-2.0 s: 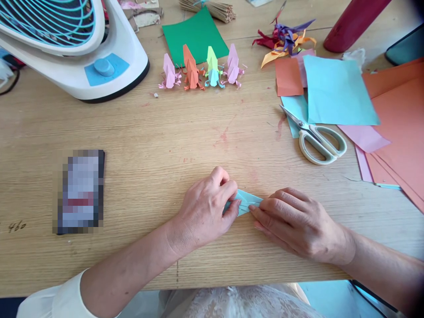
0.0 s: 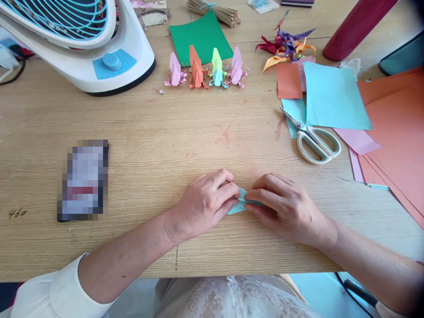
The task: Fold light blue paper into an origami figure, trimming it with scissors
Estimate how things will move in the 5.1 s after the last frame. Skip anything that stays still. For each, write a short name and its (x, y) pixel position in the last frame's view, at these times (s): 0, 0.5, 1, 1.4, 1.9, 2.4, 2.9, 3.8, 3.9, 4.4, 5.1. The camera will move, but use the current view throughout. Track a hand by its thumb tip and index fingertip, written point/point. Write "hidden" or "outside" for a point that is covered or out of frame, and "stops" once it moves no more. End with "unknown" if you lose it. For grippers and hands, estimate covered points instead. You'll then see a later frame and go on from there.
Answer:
folded light blue origami paper: (240, 201) (240, 202) (241, 204) (240, 206) (234, 193) (218, 180) (224, 178) (223, 183) (222, 185) (224, 179) (227, 176)
left hand: (236, 197)/(236, 199) (236, 195)/(234, 198) (233, 196)/(237, 198) (234, 204)/(236, 195) (226, 196)/(225, 196) (219, 172)/(210, 164) (229, 179)/(224, 179) (228, 180)/(218, 187) (227, 179)/(217, 185) (214, 167)/(211, 181) (226, 183)/(208, 149)
right hand: (250, 203)/(247, 201) (246, 202)/(251, 204) (249, 197)/(251, 203) (256, 193)/(249, 193) (262, 184)/(257, 177) (223, 195)/(237, 195) (222, 182)/(230, 187) (221, 190)/(227, 195) (221, 192)/(228, 196) (226, 181)/(234, 190) (229, 180)/(244, 190)

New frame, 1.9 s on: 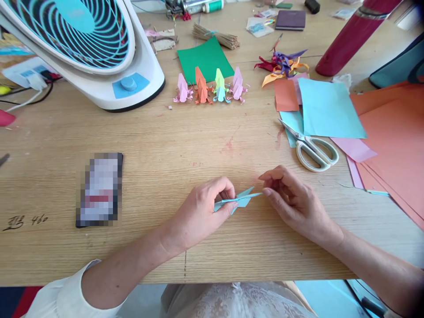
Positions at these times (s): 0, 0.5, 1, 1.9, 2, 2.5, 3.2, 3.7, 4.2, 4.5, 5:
folded light blue origami paper: (239, 200) (224, 187) (229, 185) (229, 190) (227, 192) (229, 187) (232, 184) (228, 182) (229, 184) (231, 183) (238, 196)
left hand: (232, 203)/(231, 203) (225, 180)/(217, 173) (234, 187)/(229, 186) (233, 188)/(224, 194) (233, 187)/(223, 192) (221, 175)/(218, 188) (232, 190)/(214, 159) (228, 190)/(214, 155) (221, 187)/(211, 149) (215, 180)/(216, 149) (229, 195)/(235, 189)
right hand: (265, 191)/(260, 184) (229, 201)/(241, 201) (228, 189)/(235, 194) (227, 197)/(232, 201) (227, 199)/(233, 203) (231, 188)/(239, 197) (234, 187)/(248, 197) (233, 189)/(247, 200) (236, 189)/(251, 199) (241, 186)/(256, 195) (243, 196)/(254, 204)

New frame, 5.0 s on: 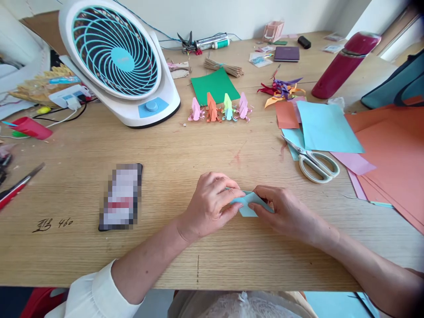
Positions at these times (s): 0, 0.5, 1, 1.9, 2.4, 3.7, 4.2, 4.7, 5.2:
left hand: (240, 202)/(245, 196) (241, 200)/(244, 192) (241, 200)/(241, 198) (236, 195)/(238, 199) (236, 202)/(238, 204) (234, 204)/(237, 205) (234, 202)/(236, 205) (237, 201)/(237, 205) (232, 199)/(235, 203)
right hand: (252, 204)/(263, 212) (254, 198)/(251, 195) (253, 203)/(252, 205) (254, 200)/(252, 203) (260, 201)/(255, 209) (250, 201)/(252, 209) (245, 203)/(248, 206) stops

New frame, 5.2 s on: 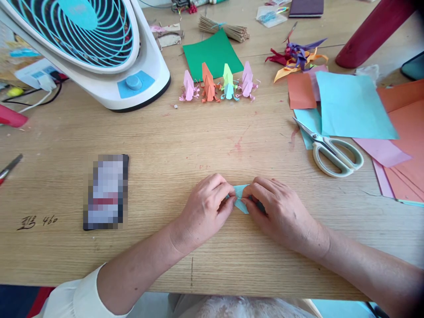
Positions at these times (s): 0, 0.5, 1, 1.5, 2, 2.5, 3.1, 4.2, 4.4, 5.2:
right hand: (246, 198)/(247, 203) (246, 198)/(247, 202) (248, 197)/(248, 204) (251, 198)/(250, 204) (252, 197)/(249, 202) (254, 197)/(247, 199) (249, 196)/(246, 193) (249, 194)/(248, 196) (254, 195)/(249, 197) (253, 196)/(248, 194)

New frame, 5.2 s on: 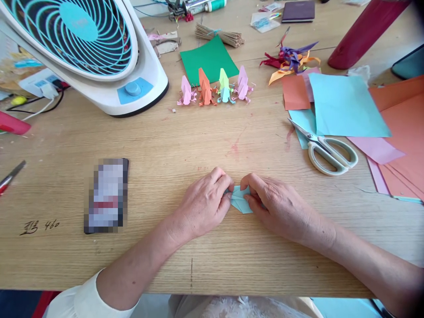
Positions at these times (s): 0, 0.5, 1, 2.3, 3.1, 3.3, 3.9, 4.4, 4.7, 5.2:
folded light blue origami paper: (240, 198) (241, 198) (238, 199) (239, 201) (245, 200) (249, 199) (266, 179) (258, 178) (256, 184) (256, 186)
left hand: (230, 194)/(231, 193) (231, 195)/(231, 193) (220, 196)/(232, 195) (233, 195)/(232, 196) (234, 196)/(234, 194) (239, 195)/(238, 195) (267, 174)/(239, 149) (262, 171)/(244, 146) (267, 182)/(254, 160) (264, 181)/(252, 163)
right hand: (251, 196)/(246, 195) (251, 196)/(247, 195) (251, 199)/(247, 203) (246, 198)/(247, 202) (249, 199)/(245, 192) (253, 198)/(248, 190) (273, 183)/(273, 164) (256, 184)/(260, 187) (254, 190)/(261, 195) (260, 195)/(262, 197)

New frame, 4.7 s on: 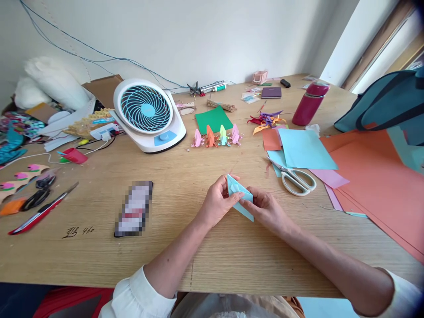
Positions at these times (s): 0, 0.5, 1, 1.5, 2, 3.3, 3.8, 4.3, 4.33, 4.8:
left hand: (245, 193)/(239, 181) (243, 192)/(237, 183) (241, 191)/(235, 181) (239, 189)/(233, 182) (234, 185)/(233, 174) (241, 194)/(235, 198) stops

